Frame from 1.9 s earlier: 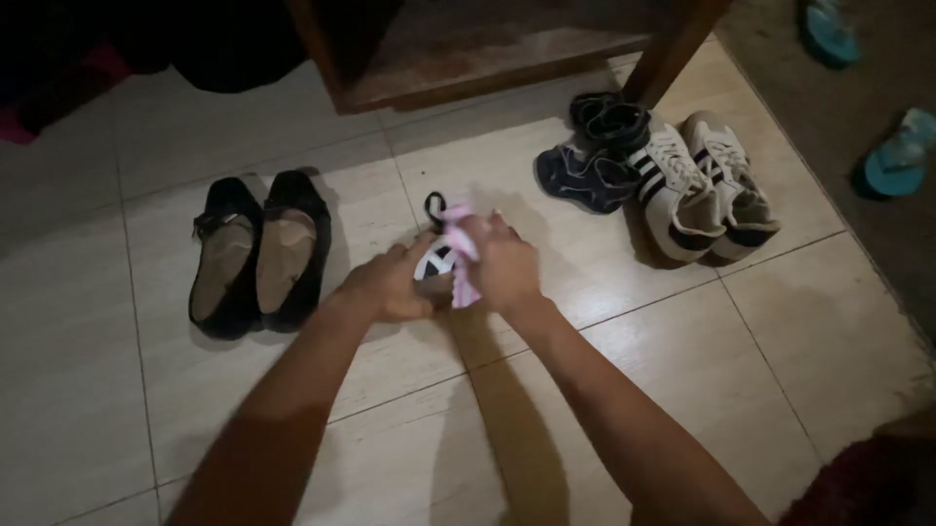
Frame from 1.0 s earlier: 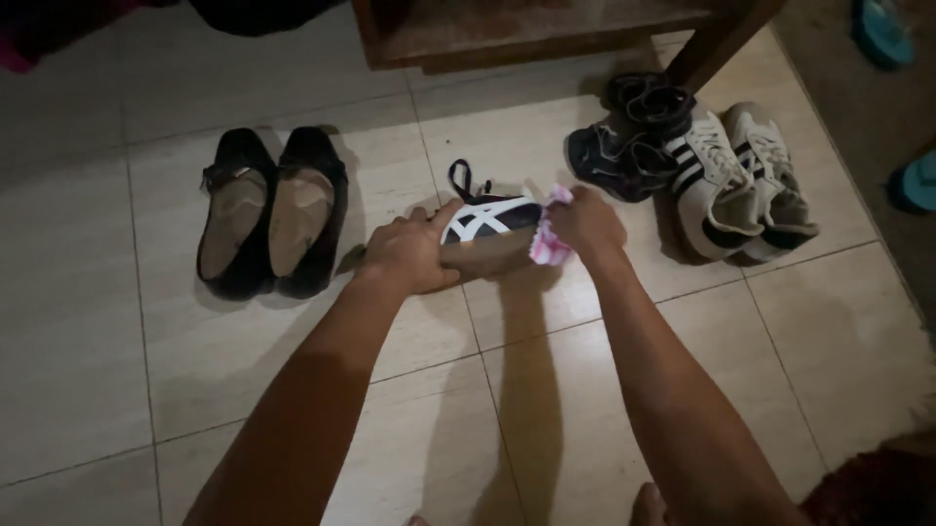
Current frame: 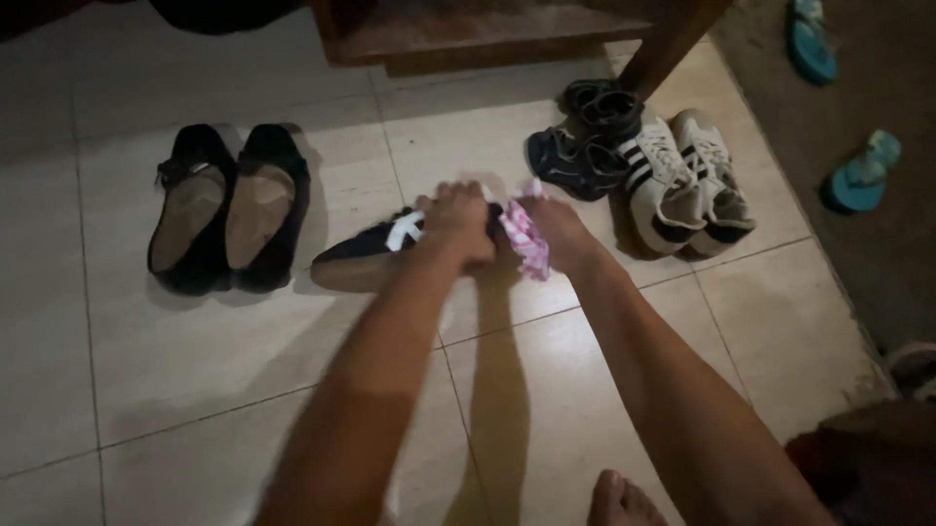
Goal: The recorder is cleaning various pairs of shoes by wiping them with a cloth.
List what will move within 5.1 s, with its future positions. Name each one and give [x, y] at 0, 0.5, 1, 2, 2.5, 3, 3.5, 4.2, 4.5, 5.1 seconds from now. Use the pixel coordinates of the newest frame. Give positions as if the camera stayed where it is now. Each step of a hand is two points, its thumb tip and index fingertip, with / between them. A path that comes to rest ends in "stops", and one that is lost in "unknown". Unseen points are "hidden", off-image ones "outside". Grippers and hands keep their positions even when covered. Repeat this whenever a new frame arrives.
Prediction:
black sneaker with white stripes and brown sole: [402, 245] [515, 25] [476, 97] [400, 184] [428, 140] [403, 153] [406, 147] [426, 146] [433, 148] [436, 153]
pink and white striped cloth: [525, 234] outside [522, 91] [415, 119] [476, 116] [442, 135] [457, 129] [473, 107] [502, 195] [483, 110]
left hand: [486, 256]/[472, 190] [539, 87]/outside [528, 146]/[509, 95] [382, 80]/[365, 97] [392, 56]/[359, 61] [395, 71]/[370, 74] [404, 63]/[400, 82] [429, 52]/[416, 65] [428, 60]/[416, 65] [439, 64]/[418, 74]
right hand: [518, 200]/[507, 210] outside [520, 47]/[534, 29] [394, 67]/[403, 47] [463, 88]/[449, 77] [448, 90]/[445, 58] [472, 97]/[472, 78] [468, 93]/[469, 70] [503, 155]/[497, 154] [481, 95]/[480, 68]

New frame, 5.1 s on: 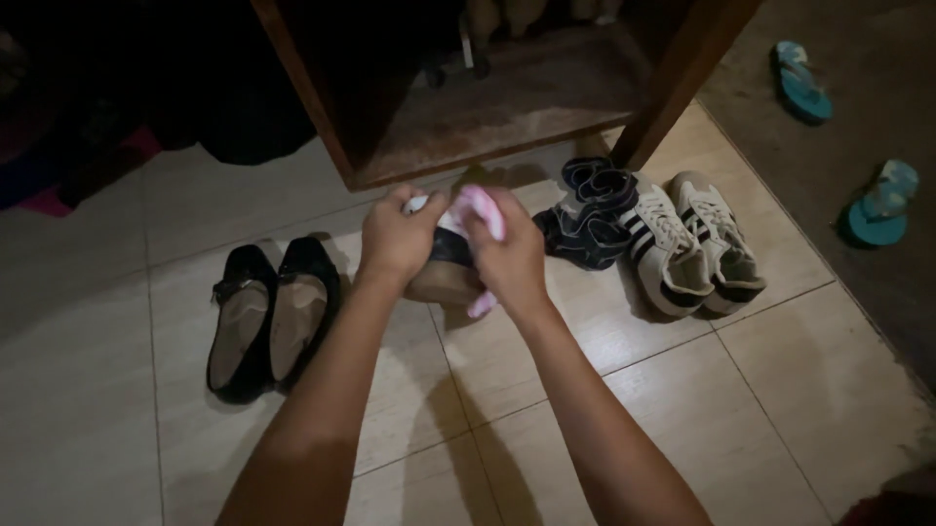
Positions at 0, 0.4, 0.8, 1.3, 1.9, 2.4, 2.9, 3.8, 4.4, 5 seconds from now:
black sneaker with white stripes and brown sole: [445, 263] [447, 275] [437, 270] [428, 269] [447, 265] [456, 264] [468, 280] [459, 263] [461, 266] [480, 282]
pink and white striped cloth: [478, 226] [506, 293] [447, 221] [498, 222] [517, 274] [496, 250] [461, 203] [503, 264] [491, 251] [489, 213]
left hand: [439, 197]/[425, 202] [448, 211]/[437, 208] [433, 199]/[424, 188] [383, 194]/[382, 217] [405, 190]/[405, 214] [427, 185]/[414, 190] [438, 185]/[432, 181] [426, 176]/[427, 190] [429, 183]/[434, 198] [442, 191]/[465, 209]
right hand: [475, 217]/[473, 195] [502, 256]/[504, 248] [451, 216]/[441, 187] [500, 228]/[489, 209] [491, 241]/[497, 233] [493, 220]/[484, 229] [458, 181]/[449, 166] [510, 247]/[506, 229] [490, 240]/[485, 216] [482, 193]/[481, 181]

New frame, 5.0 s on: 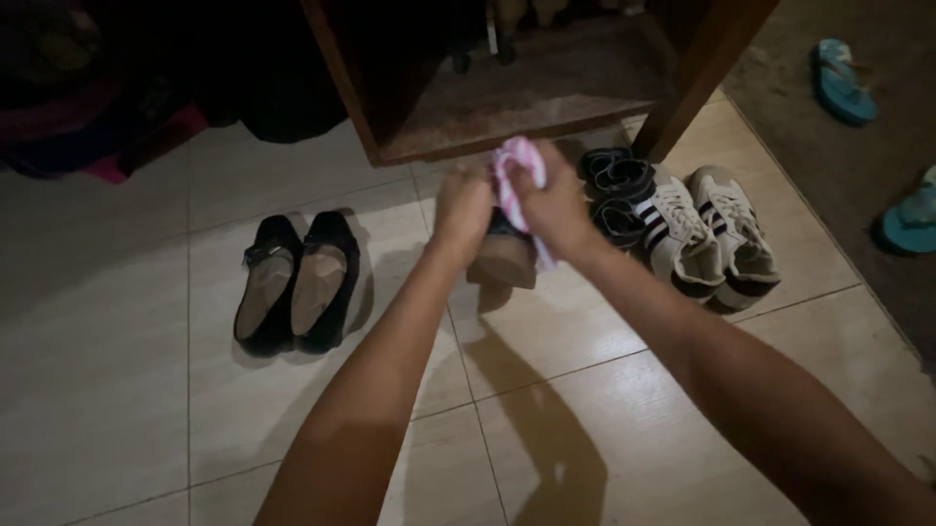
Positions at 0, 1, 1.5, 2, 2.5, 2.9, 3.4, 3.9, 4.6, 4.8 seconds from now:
black sneaker with white stripes and brown sole: [503, 251] [526, 233] [529, 244] [519, 243] [512, 247] [513, 234] [507, 243] [508, 254] [530, 248] [534, 240]
pink and white striped cloth: [516, 183] [548, 161] [535, 172] [533, 184] [522, 179] [517, 150] [495, 176] [501, 188] [541, 184] [532, 165]
left hand: [473, 162]/[493, 181] [494, 163]/[501, 191] [502, 174]/[508, 192] [487, 166]/[493, 186] [478, 162]/[489, 183] [476, 161]/[482, 190] [474, 179]/[473, 195] [492, 179]/[485, 181] [502, 171]/[506, 183] [502, 172]/[507, 190]
right hand: [511, 163]/[511, 153] [546, 135]/[536, 135] [518, 158]/[517, 148] [517, 181]/[520, 151] [509, 193]/[505, 152] [500, 146]/[504, 130] [484, 179]/[475, 150] [488, 189]/[483, 152] [527, 187]/[518, 150] [521, 157]/[520, 135]

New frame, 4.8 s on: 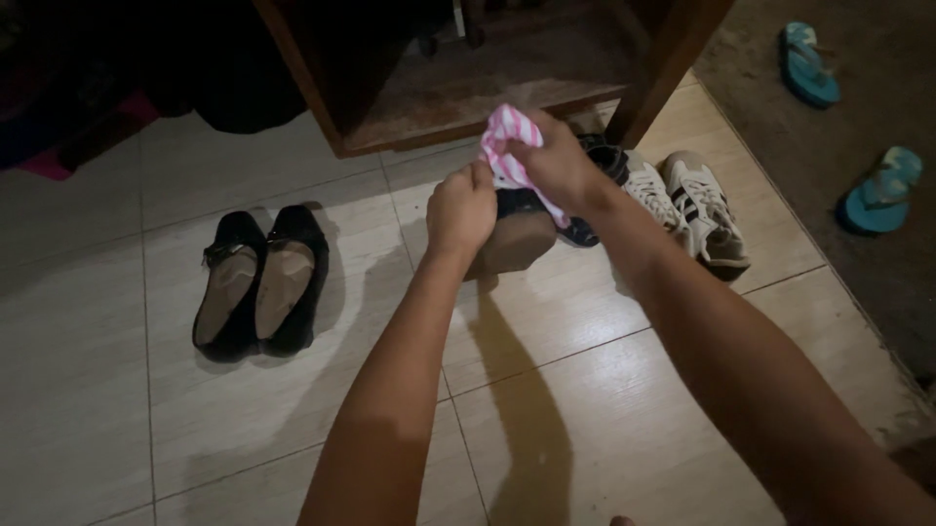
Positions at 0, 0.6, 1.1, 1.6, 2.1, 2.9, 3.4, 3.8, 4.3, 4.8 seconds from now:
black sneaker with white stripes and brown sole: [515, 229] [492, 231] [468, 243] [478, 253] [474, 224] [497, 241] [495, 225] [488, 240] [478, 223] [490, 228]
pink and white striped cloth: [512, 152] [494, 157] [463, 180] [450, 187] [486, 130] [503, 162] [507, 146] [488, 170] [514, 135] [503, 147]
left hand: [481, 160]/[486, 178] [446, 160]/[459, 177] [409, 166]/[434, 188] [453, 185]/[442, 189] [424, 166]/[433, 185] [461, 169]/[468, 189] [453, 165]/[464, 186] [442, 168]/[450, 182] [425, 165]/[443, 203] [443, 169]/[455, 190]
right hand: [500, 145]/[499, 121] [484, 152]/[483, 126] [447, 175]/[454, 132] [445, 200]/[437, 138] [484, 117]/[483, 104] [494, 146]/[488, 136] [501, 144]/[489, 133] [475, 182]/[482, 139] [529, 93]/[484, 109] [495, 146]/[492, 143]

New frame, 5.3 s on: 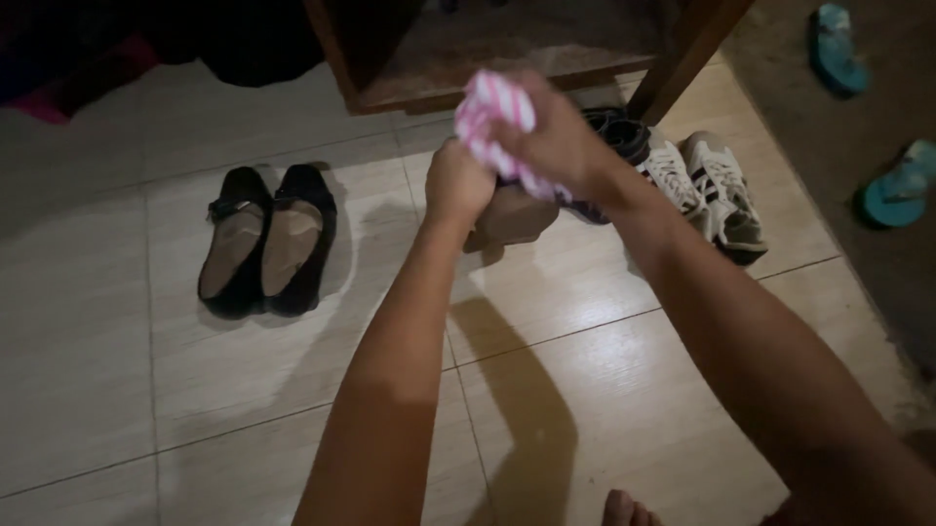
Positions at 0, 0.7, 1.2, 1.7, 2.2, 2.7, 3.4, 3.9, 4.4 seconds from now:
black sneaker with white stripes and brown sole: [513, 213] [499, 195] [483, 216] [515, 198] [487, 198] [480, 217] [496, 223] [494, 232] [496, 206]
pink and white striped cloth: [497, 126] [505, 117] [507, 144] [537, 115] [493, 123] [465, 153] [501, 156] [516, 181] [505, 128]
left hand: [486, 155]/[482, 160] [452, 122]/[459, 137] [445, 144]/[456, 144] [483, 133]/[486, 152] [434, 130]/[445, 146] [434, 152]/[428, 165] [470, 150]/[468, 155] [468, 132]/[472, 154] [453, 135]/[461, 156]
right hand: [488, 125]/[490, 91] [493, 104]/[502, 91] [491, 141]/[500, 106] [526, 95]/[514, 92] [472, 114]/[491, 87] [454, 155]/[461, 119] [480, 154]/[487, 121] [490, 187]/[491, 144] [489, 103]/[491, 90]

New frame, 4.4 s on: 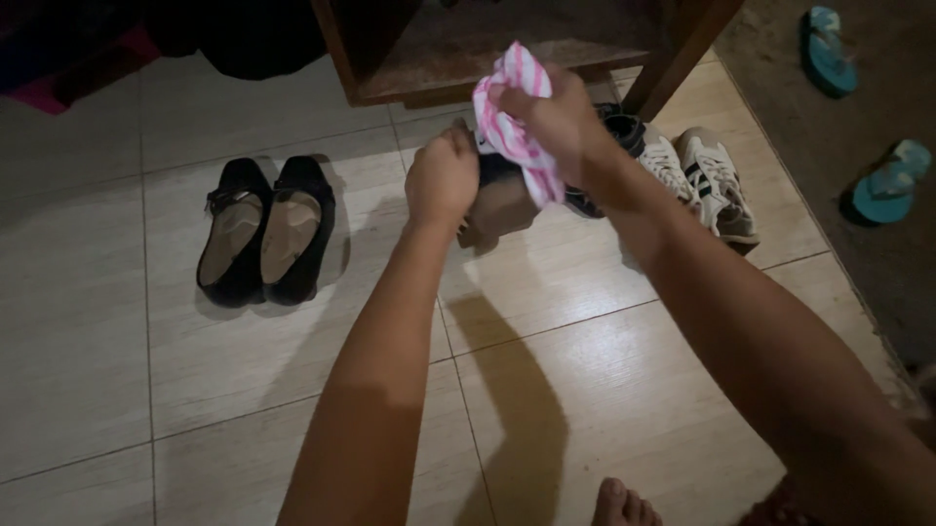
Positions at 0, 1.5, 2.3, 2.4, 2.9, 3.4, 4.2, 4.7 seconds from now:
pink and white striped cloth: [513, 117] [506, 150] [496, 124] [495, 116] [495, 119] [494, 126] [489, 105] [492, 109]
left hand: [461, 124]/[467, 145] [467, 121]/[471, 142] [464, 127]/[469, 148] [463, 128]/[466, 145] [464, 118]/[472, 145] [465, 126]/[462, 144] [445, 117]/[452, 132] [439, 113]/[449, 140]
right hand: [498, 91]/[500, 79] [486, 139]/[495, 112] [480, 111]/[485, 104] [489, 106]/[498, 104] [488, 109]/[485, 103] [485, 123]/[477, 122] [487, 92]/[490, 86] [484, 99]/[472, 92]

